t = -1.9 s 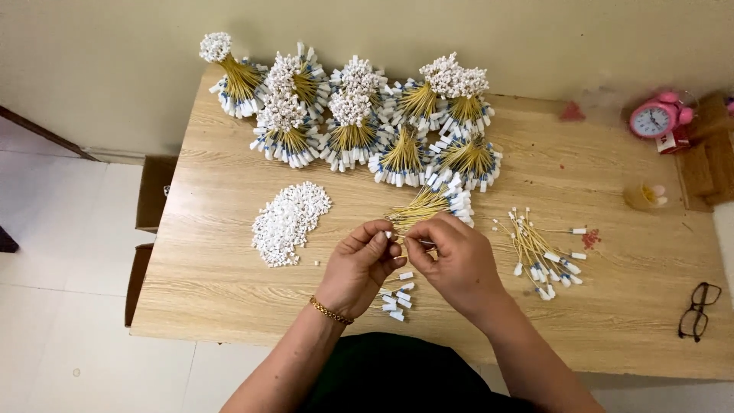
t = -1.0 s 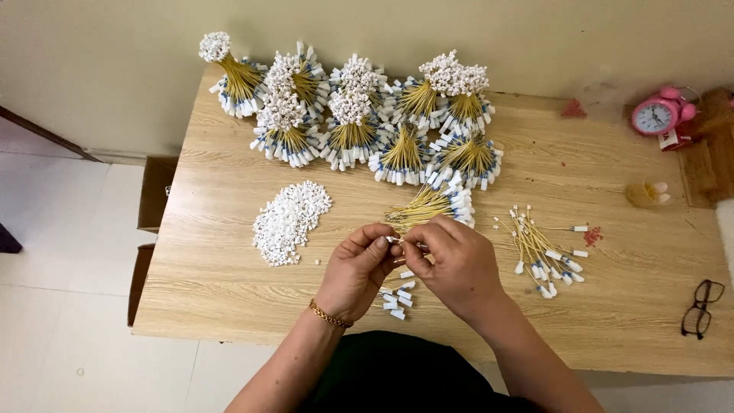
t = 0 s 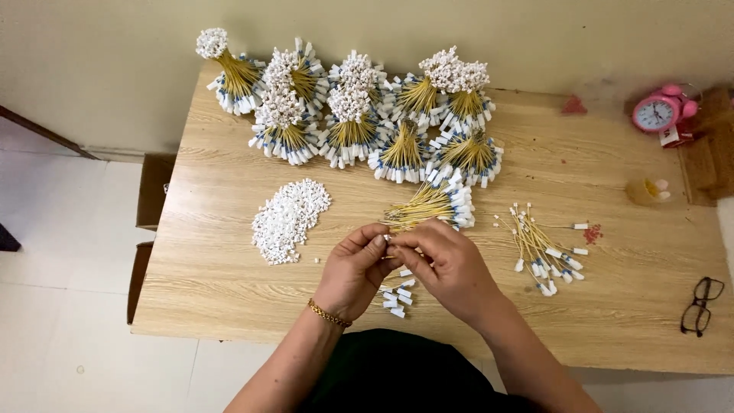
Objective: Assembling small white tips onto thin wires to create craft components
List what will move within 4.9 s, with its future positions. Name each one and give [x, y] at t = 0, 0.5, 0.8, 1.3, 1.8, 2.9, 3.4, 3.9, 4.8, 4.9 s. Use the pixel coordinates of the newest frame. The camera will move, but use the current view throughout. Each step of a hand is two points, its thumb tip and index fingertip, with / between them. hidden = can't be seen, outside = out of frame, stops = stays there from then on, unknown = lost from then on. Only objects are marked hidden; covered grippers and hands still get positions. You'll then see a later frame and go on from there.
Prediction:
yellow wire with white and blue connector: [415, 249] [416, 249] [417, 248] [410, 249] [382, 260] hidden hidden hidden hidden hidden
yellow wire with white and blue connector: hidden hidden hidden hidden hidden [429, 232] [436, 207] [426, 208] [391, 242] [386, 253]
left hand: [380, 239]/[386, 231] [383, 242]/[387, 235] [383, 243]/[388, 237] [381, 245]/[389, 240] [369, 258]/[375, 252] [407, 241]/[408, 217] [415, 229]/[423, 202] [410, 226]/[414, 198] [387, 251]/[388, 251] [383, 256]/[384, 258]
right hand: [400, 244]/[393, 243] [403, 244]/[403, 249] [405, 243]/[408, 252] [402, 246]/[403, 253] [385, 252]/[387, 256] [446, 241]/[450, 230] [457, 216]/[457, 203] [447, 214]/[450, 196] [395, 246]/[387, 240] [387, 254]/[380, 251]

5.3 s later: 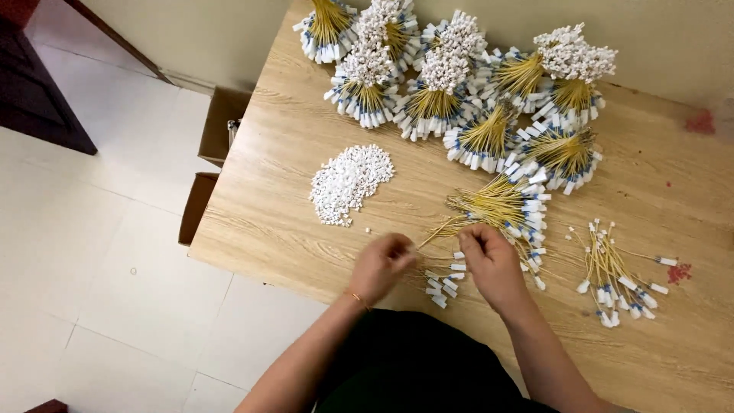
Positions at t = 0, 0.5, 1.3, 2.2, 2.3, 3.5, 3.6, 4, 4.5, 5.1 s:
yellow wire with white and blue connector: [455, 235] [457, 239] [491, 253] [493, 258] [493, 259] [496, 252] [497, 252] [494, 253] [473, 253] [425, 268]
left hand: [417, 253]/[412, 247] [376, 225]/[374, 220] [449, 235]/[462, 229] [455, 242]/[465, 236] [459, 244]/[468, 238] [452, 234]/[460, 229] [452, 234]/[460, 229] [452, 237]/[459, 231] [445, 242]/[448, 237] [409, 260]/[411, 259]
right hand: [462, 237]/[457, 243] [454, 247]/[454, 243] [483, 250]/[485, 251] [484, 251]/[487, 259] [483, 250]/[486, 259] [491, 244]/[494, 253] [490, 245]/[493, 253] [493, 244]/[495, 254] [469, 247]/[472, 253] [432, 269]/[434, 267]

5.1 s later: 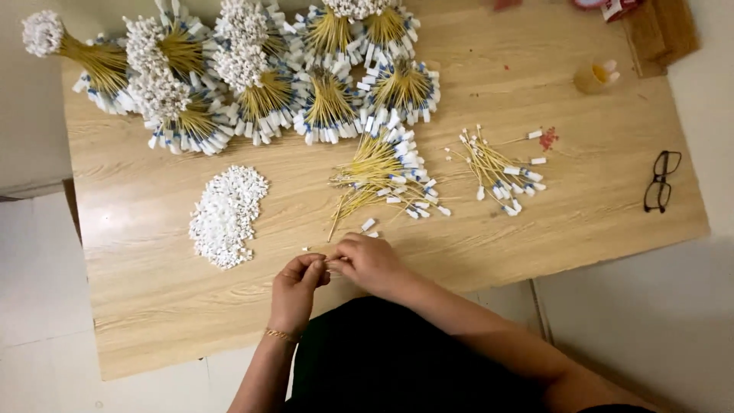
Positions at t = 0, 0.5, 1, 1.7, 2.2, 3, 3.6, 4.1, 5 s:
yellow wire with white and blue connector: hidden hidden [410, 190] [359, 200] [341, 234] [341, 246] [359, 230] [344, 206] [350, 211]
left hand: [317, 261]/[320, 258] [308, 257]/[308, 253] [321, 255]/[322, 250] [343, 229]/[325, 203] [331, 238]/[340, 232] [328, 242]/[329, 243] [260, 234]/[253, 238] [304, 197]/[311, 187] [310, 205]/[316, 198]
right hand: [334, 261]/[336, 257] [445, 202]/[444, 192] [421, 191]/[426, 182] [367, 208]/[363, 186] [355, 230]/[340, 216] [332, 232]/[333, 235] [346, 219]/[347, 220] [327, 209]/[325, 204] [328, 206]/[329, 218]

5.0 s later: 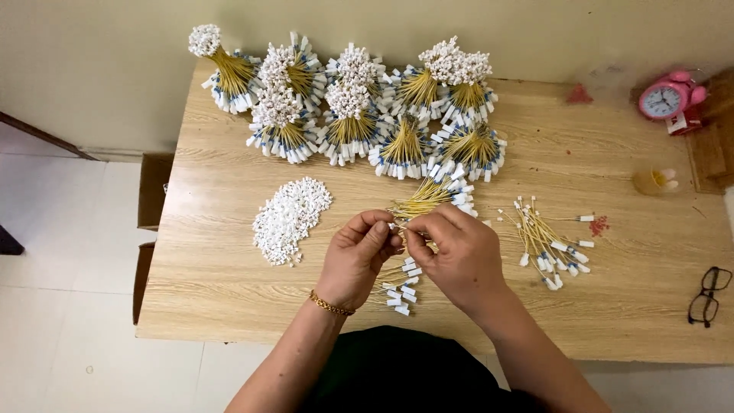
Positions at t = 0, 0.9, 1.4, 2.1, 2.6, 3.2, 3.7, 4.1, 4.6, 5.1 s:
yellow wire with white and blue connector: [422, 236] [405, 235] [422, 237] [416, 241] [423, 238] [423, 239] [415, 246] [379, 285] [379, 284] hidden
yellow wire with white and blue connector: hidden hidden hidden hidden hidden hidden hidden hidden [438, 237] [423, 229]
left hand: [383, 223]/[389, 219] [379, 226]/[386, 222] [383, 228]/[389, 225] [386, 232]/[392, 229] [385, 231]/[391, 229] [384, 232]/[390, 229] [385, 236]/[390, 232] [359, 275]/[363, 274] [350, 282]/[350, 274] [380, 254]/[379, 237]
right hand: [411, 226]/[411, 235] [403, 237]/[399, 236] [406, 227]/[408, 234] [412, 229]/[409, 238] [409, 232]/[411, 236] [409, 238]/[411, 241] [400, 239]/[404, 242] [398, 253]/[398, 254] [456, 236]/[459, 232] [447, 231]/[450, 218]

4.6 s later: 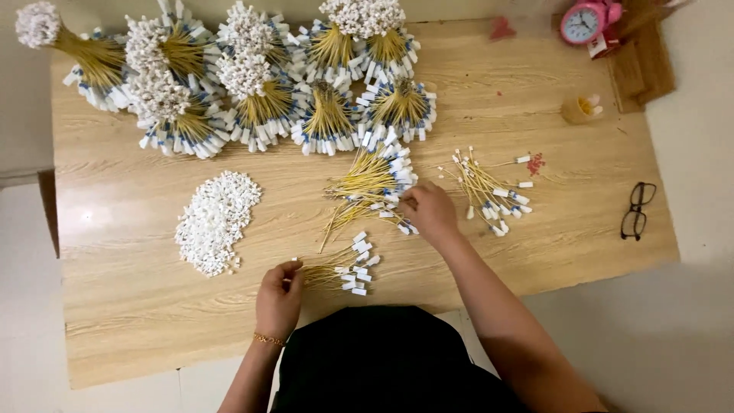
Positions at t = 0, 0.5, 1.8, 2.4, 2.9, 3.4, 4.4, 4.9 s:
yellow wire with white and blue connector: [384, 208] [362, 206] [338, 223] [350, 223] [364, 229] [356, 227] [361, 237] [350, 235]
small white plastic tip: hidden hidden hidden hidden hidden [307, 214] [327, 227] [327, 226]
left hand: [301, 274]/[300, 265] [314, 249]/[310, 231] [321, 237]/[325, 233] [279, 256]/[275, 254] [247, 256]/[243, 256] [298, 214]/[307, 207] [317, 225]/[325, 218] [317, 224]/[324, 219]
right hand: [401, 203]/[404, 198] [388, 204]/[388, 190] [354, 229]/[344, 214] [355, 222]/[353, 224] [346, 235]/[349, 233] [336, 236]/[335, 227] [337, 233]/[337, 243] [331, 241]/[327, 239]

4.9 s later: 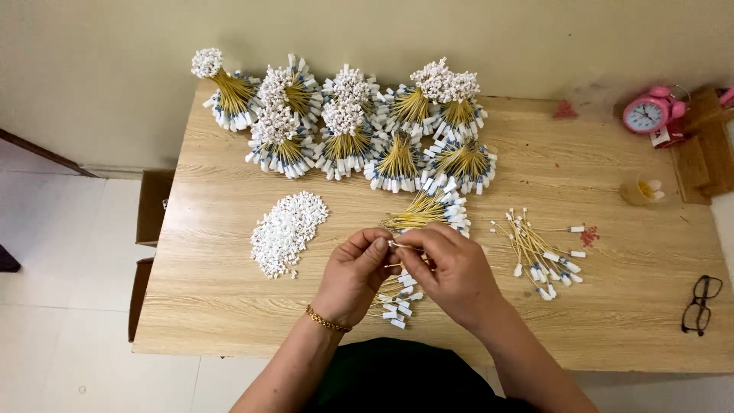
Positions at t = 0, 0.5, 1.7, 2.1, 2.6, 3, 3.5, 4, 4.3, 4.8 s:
yellow wire with white and blue connector: [413, 251] [415, 252] [381, 287] [374, 290] hidden hidden hidden hidden hidden hidden
yellow wire with white and blue connector: hidden hidden hidden hidden [394, 242] [402, 239] [397, 225] [399, 234] [430, 221] [394, 250]
left hand: [383, 240]/[389, 238] [379, 240]/[386, 238] [360, 260]/[363, 258] [344, 285]/[343, 280] [368, 257]/[368, 248] [389, 247]/[385, 246] [382, 234]/[382, 231] [400, 231]/[408, 239] [376, 239]/[380, 246] [389, 255]/[389, 255]
right hand: [401, 248]/[399, 245] [399, 251]/[397, 251] [416, 241]/[415, 236] [412, 236]/[409, 231] [405, 235]/[407, 233] [419, 240]/[416, 237] [409, 217]/[409, 213] [417, 230]/[407, 216] [471, 218]/[461, 203] [396, 255]/[386, 250]

